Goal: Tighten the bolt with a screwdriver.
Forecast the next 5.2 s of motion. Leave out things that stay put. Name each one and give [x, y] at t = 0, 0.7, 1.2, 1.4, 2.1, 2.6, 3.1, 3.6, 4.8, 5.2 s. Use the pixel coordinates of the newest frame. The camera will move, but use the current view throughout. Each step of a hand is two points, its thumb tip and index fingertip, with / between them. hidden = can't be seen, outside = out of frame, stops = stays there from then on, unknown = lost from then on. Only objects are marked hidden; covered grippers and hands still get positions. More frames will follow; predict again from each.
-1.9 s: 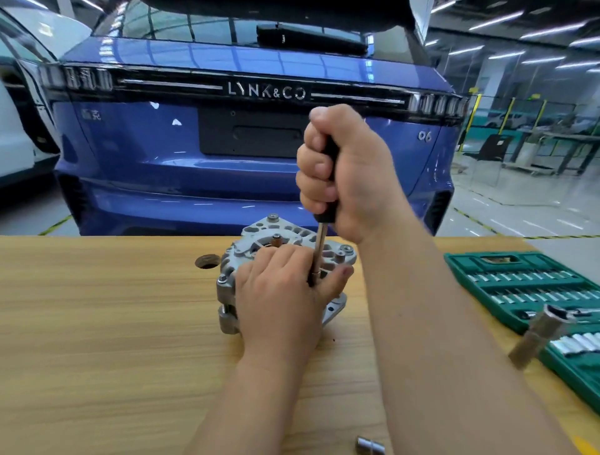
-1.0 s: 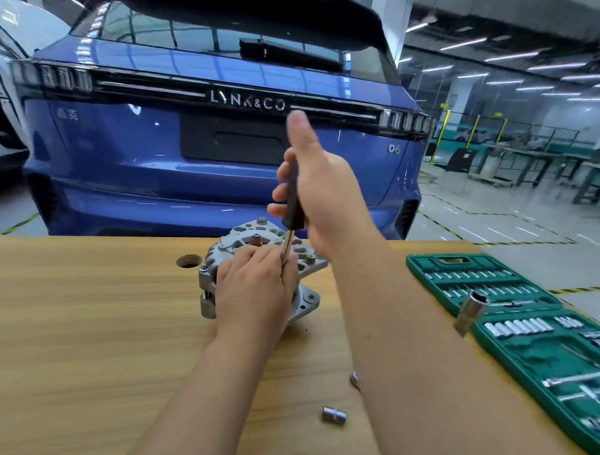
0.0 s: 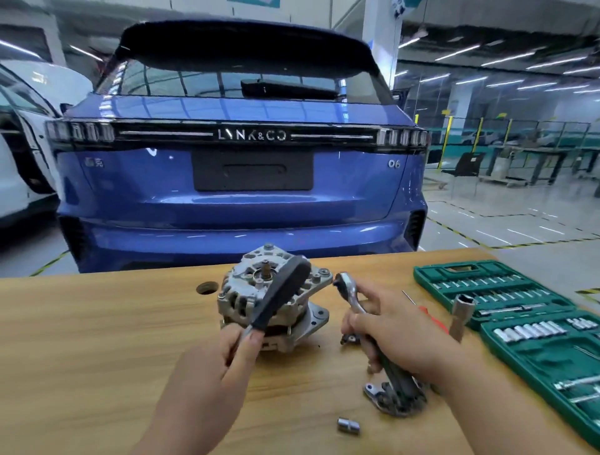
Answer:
silver alternator: [269, 298] [269, 298] [269, 298] [269, 298] [269, 298] [269, 298] [269, 298] [269, 298] [282, 294] [281, 294]
black-handled socket screwdriver: [261, 317] [273, 372] [252, 380] [251, 386] [283, 244] [291, 236] [294, 234] [290, 237] [283, 242] [288, 242]
green-handled ratchet wrench: [377, 341] [377, 385] [358, 404] [349, 424] [296, 166] [304, 160] [310, 160] [380, 170] [335, 153] [339, 148]
left hand: [260, 331]/[254, 353] [268, 380]/[257, 409] [277, 378]/[271, 379] [278, 380]/[273, 381] [295, 239]/[296, 252] [298, 236]/[305, 234] [306, 238]/[312, 241] [310, 246]/[309, 253] [312, 310]/[292, 276] [305, 295]/[284, 289]
right hand: [348, 317]/[331, 282] [348, 348]/[332, 316] [303, 357]/[291, 335] [286, 379]/[278, 365] [261, 191]/[282, 182] [268, 177]/[286, 179] [269, 177]/[292, 169] [277, 168]/[298, 175] [242, 190]/[272, 193] [239, 194]/[279, 192]

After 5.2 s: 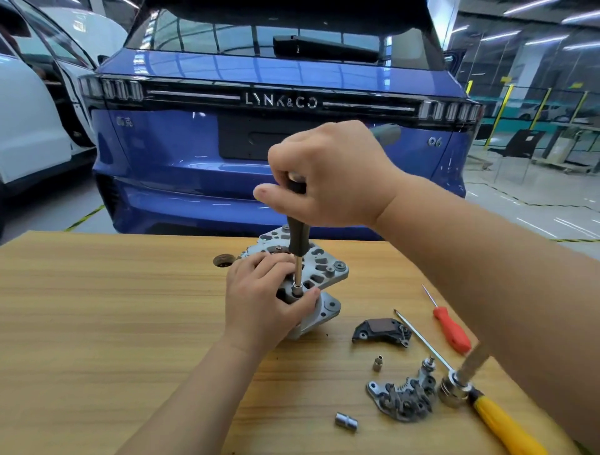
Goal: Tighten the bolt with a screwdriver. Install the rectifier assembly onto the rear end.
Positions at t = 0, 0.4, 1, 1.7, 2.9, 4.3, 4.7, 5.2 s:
silver alternator: [292, 281] [288, 279] [290, 281] [287, 280] [288, 278] [284, 284] [275, 284] [272, 286]
black-handled socket screwdriver: [299, 239] [313, 233] [303, 235] [306, 234] [307, 230] [104, 360] stops
green-handled ratchet wrench: [366, 143] [417, 175] [374, 143] [411, 176] [407, 163] [217, 345] stops
curved metal rectifier assembly: [404, 398] [404, 398] [404, 398] [404, 398] [404, 398] [370, 347] [336, 245] [284, 250]
left hand: [316, 287]/[296, 278] [323, 284]/[301, 277] [319, 285]/[296, 279] [319, 282]/[298, 277] [319, 275]/[300, 267] [264, 263]/[247, 242] [222, 249]/[212, 242] [228, 256]/[239, 263]
right hand: [249, 183]/[295, 183] [313, 163]/[324, 169] [259, 179]/[299, 183] [313, 174]/[315, 177] [296, 156]/[319, 171] [364, 338]/[365, 336] [352, 212]/[330, 222] [285, 263]/[288, 250]

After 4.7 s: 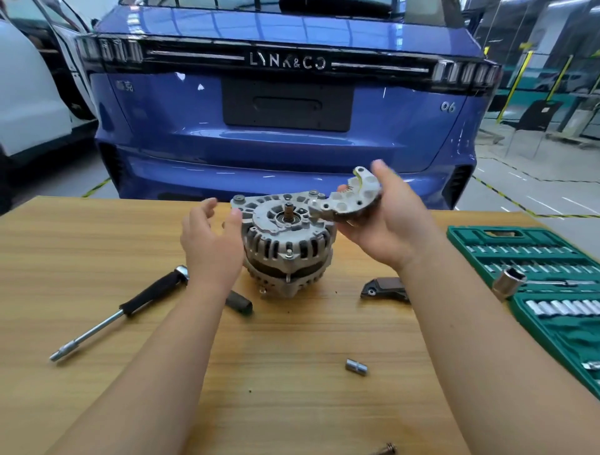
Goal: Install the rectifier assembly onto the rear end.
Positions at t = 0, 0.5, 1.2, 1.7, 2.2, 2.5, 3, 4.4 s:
silver alternator: [286, 242] [282, 244] [282, 240] [283, 240] [272, 248] [274, 252] [279, 250] [284, 248]
curved metal rectifier assembly: [349, 200] [297, 203] [308, 177] [307, 176] [295, 207] [300, 213] [301, 210] [267, 206]
black voltage regulator: [386, 289] [386, 289] [386, 289] [386, 289] [386, 289] [386, 289] [386, 289] [304, 214]
left hand: [234, 205]/[223, 198] [239, 212]/[250, 222] [243, 220]/[243, 214] [241, 224]/[245, 226] [197, 221]/[228, 235] [246, 227]/[222, 201] [238, 223]/[222, 212] [239, 215]/[243, 203]
right hand: [367, 166]/[343, 177] [297, 218]/[301, 204] [316, 193]/[312, 176] [310, 184]/[312, 170] [284, 225]/[285, 204] [287, 229]/[291, 210] [379, 262]/[378, 241] [303, 216]/[288, 201]

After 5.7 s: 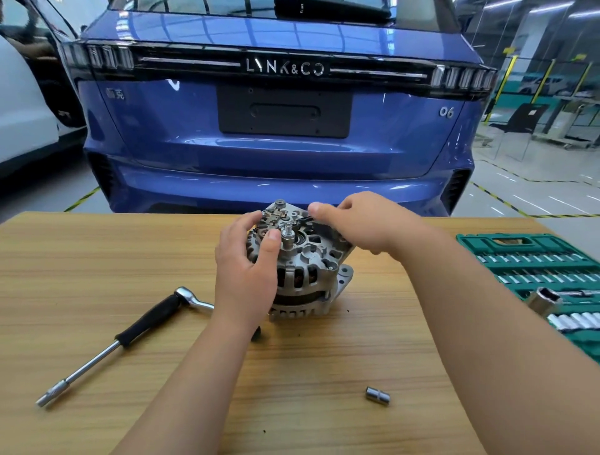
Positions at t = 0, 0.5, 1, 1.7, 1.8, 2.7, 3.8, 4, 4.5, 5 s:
black voltage regulator: [323, 221] [326, 207] [320, 237] [314, 238] [316, 239] [315, 238] [316, 216] [314, 225] [320, 237] [316, 233]
short chrome socket: [378, 396] [378, 396] [378, 396] [378, 396] [378, 396] [378, 396] [378, 396] [378, 396] [378, 396] [391, 421]
left hand: [273, 230]/[267, 210] [274, 232]/[271, 210] [270, 231]/[268, 212] [271, 231]/[266, 216] [272, 233]/[267, 216] [269, 240]/[263, 209] [274, 226]/[267, 214] [273, 224]/[269, 212] [259, 217]/[243, 203] [381, 400]/[373, 357]
right hand: [309, 204]/[344, 233] [323, 193]/[327, 209] [309, 257]/[302, 221] [313, 241]/[301, 229] [314, 245]/[306, 237] [304, 243]/[303, 229] [314, 230]/[317, 218] [308, 235]/[306, 218] [328, 243]/[333, 202] outside

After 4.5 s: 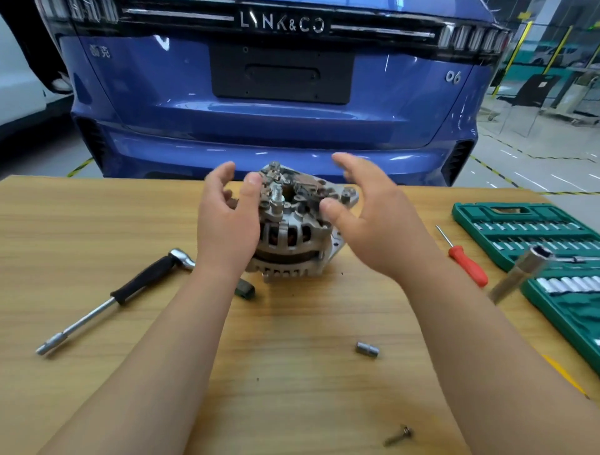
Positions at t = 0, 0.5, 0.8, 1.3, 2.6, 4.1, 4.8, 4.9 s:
curved metal rectifier assembly: [270, 188] [268, 193] [268, 193] [266, 191] [301, 174] [305, 176] stops
black voltage regulator: [314, 194] [310, 191] [310, 191] [308, 191] [278, 187] [277, 176] [281, 183] [281, 184]
small dark screw: [398, 435] [398, 448] [386, 323] hidden [372, 216] hidden hidden hidden
short chrome socket: [367, 349] [379, 370] [350, 352] [348, 363] [348, 363] hidden hidden hidden
left hand: [251, 173]/[235, 160] [370, 352]/[364, 314] [331, 323]/[330, 315] [308, 257]/[239, 220] [263, 240]/[259, 221] [294, 185]/[287, 165] [294, 195]/[293, 165] [293, 196]/[303, 167]
right hand: [322, 200]/[327, 158] [395, 436]/[380, 431] [386, 318]/[378, 322] [371, 262]/[366, 260] [377, 221]/[368, 212] [299, 163]/[286, 159] [309, 178]/[296, 165] [317, 188]/[295, 165]

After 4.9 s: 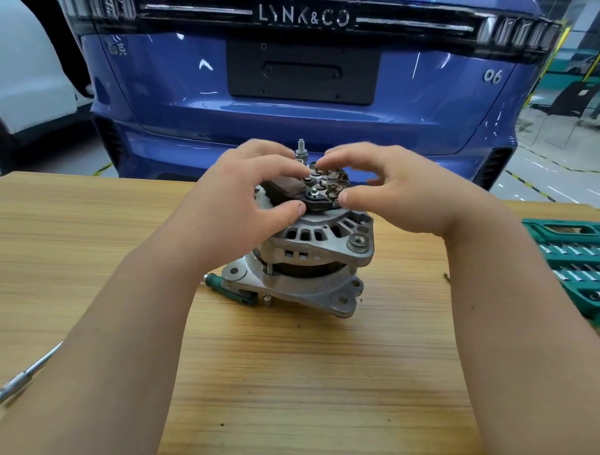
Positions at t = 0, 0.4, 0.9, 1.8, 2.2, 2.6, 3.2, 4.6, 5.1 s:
curved metal rectifier assembly: [324, 180] [334, 177] [331, 173] [325, 180] [327, 180] [327, 186] [327, 181] [311, 190] [311, 190]
black voltage regulator: [289, 189] [284, 183] [284, 179] [289, 188] [288, 189] [286, 194] [288, 191] [279, 190] [277, 192]
left hand: [304, 204]/[318, 169] [293, 188]/[319, 165] [285, 179]/[316, 162] [307, 188]/[307, 148] [304, 195]/[323, 184] [300, 203]/[314, 191] [297, 195]/[329, 174] [298, 197]/[304, 154] [299, 199]/[313, 159]
right hand: [335, 196]/[308, 165] [330, 188]/[317, 170] [326, 173]/[316, 163] [337, 198]/[324, 182] [341, 197]/[327, 181] [338, 205]/[329, 187] [336, 188]/[325, 172] [297, 182]/[325, 188] [301, 184]/[320, 195]

